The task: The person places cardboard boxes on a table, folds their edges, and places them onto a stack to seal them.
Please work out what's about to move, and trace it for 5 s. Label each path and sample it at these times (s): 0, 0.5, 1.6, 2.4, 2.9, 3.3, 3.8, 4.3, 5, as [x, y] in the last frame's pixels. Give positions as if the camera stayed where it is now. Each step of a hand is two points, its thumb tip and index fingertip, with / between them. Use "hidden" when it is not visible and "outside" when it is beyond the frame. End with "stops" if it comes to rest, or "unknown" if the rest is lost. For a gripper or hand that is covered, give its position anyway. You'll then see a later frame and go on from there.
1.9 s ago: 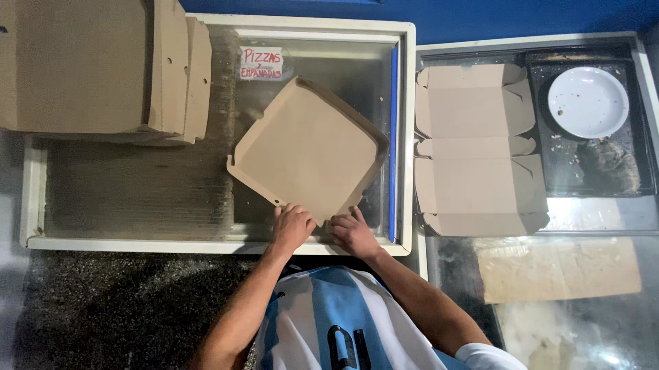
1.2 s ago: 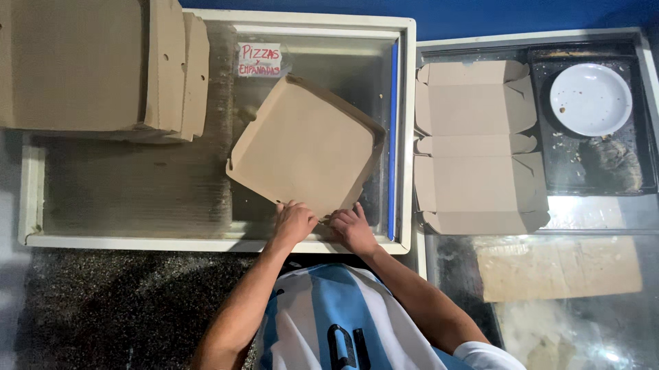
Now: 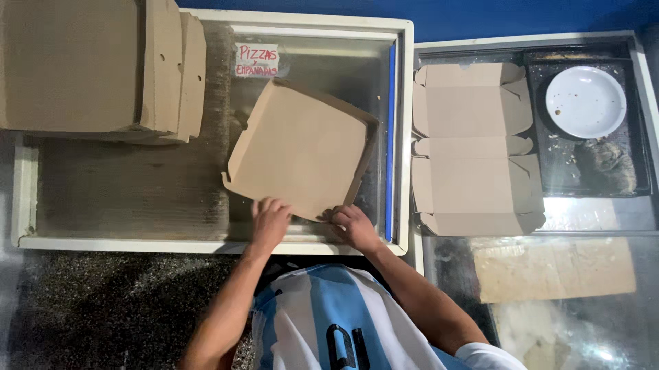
brown cardboard pizza box lid: [301, 150] [301, 165] [305, 148] [301, 148] [300, 147] [297, 149] [297, 167] [300, 178] [232, 185]
left hand: [290, 220]/[291, 210] [323, 230]/[322, 222] [308, 223]/[301, 226] [314, 219]/[304, 223] [315, 216]/[307, 220] [320, 220]/[310, 224] [323, 226]/[320, 222] [245, 211]/[244, 212] [98, 213]/[95, 193]
right hand: [332, 226]/[334, 222] [330, 221]/[331, 216] [327, 228]/[330, 227] [333, 225]/[336, 224] [333, 224]/[336, 222] [329, 221]/[334, 221] [346, 216]/[363, 187] [365, 203]/[366, 186] [287, 178]/[293, 188]

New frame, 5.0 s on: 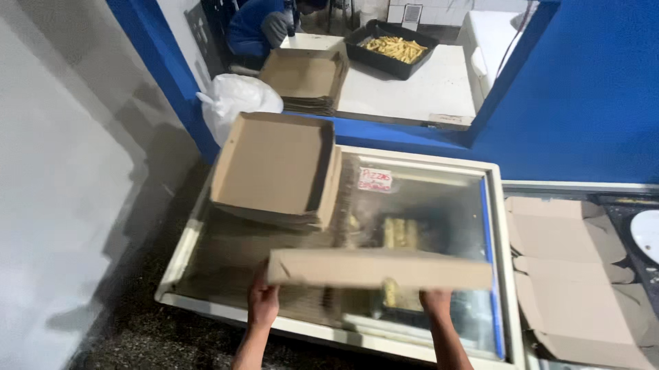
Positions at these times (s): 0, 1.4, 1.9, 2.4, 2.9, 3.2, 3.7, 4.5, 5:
brown cardboard pizza box lid: [379, 269] [277, 141] [269, 161] [259, 162] [271, 164] stops
left hand: [280, 275]/[279, 259] [231, 116]/[229, 111] [215, 135]/[217, 130] [206, 199]/[203, 165] [224, 213]/[217, 188] [227, 211]/[214, 188] [227, 209]/[216, 184] [224, 209]/[215, 183] [221, 207]/[208, 181]
right hand: [419, 271]/[425, 281] [328, 141]/[334, 128] [326, 160]/[334, 152] [291, 207]/[328, 180] [303, 225]/[326, 200] [301, 221]/[334, 198] [315, 219]/[332, 203] [309, 223]/[323, 205] [314, 224]/[324, 206]

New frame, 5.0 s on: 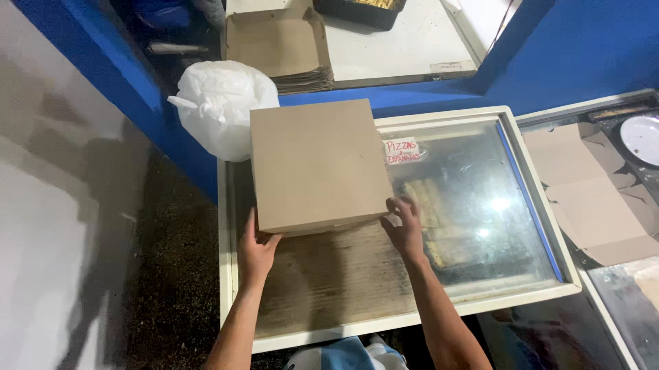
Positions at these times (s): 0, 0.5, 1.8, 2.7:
left hand: [282, 234]/[252, 208] [283, 221]/[259, 214] [267, 223]/[256, 215] [268, 198]/[255, 186]
right hand: [382, 218]/[391, 198] [378, 219]/[389, 199] [378, 214]/[389, 193] [393, 204]/[385, 200]

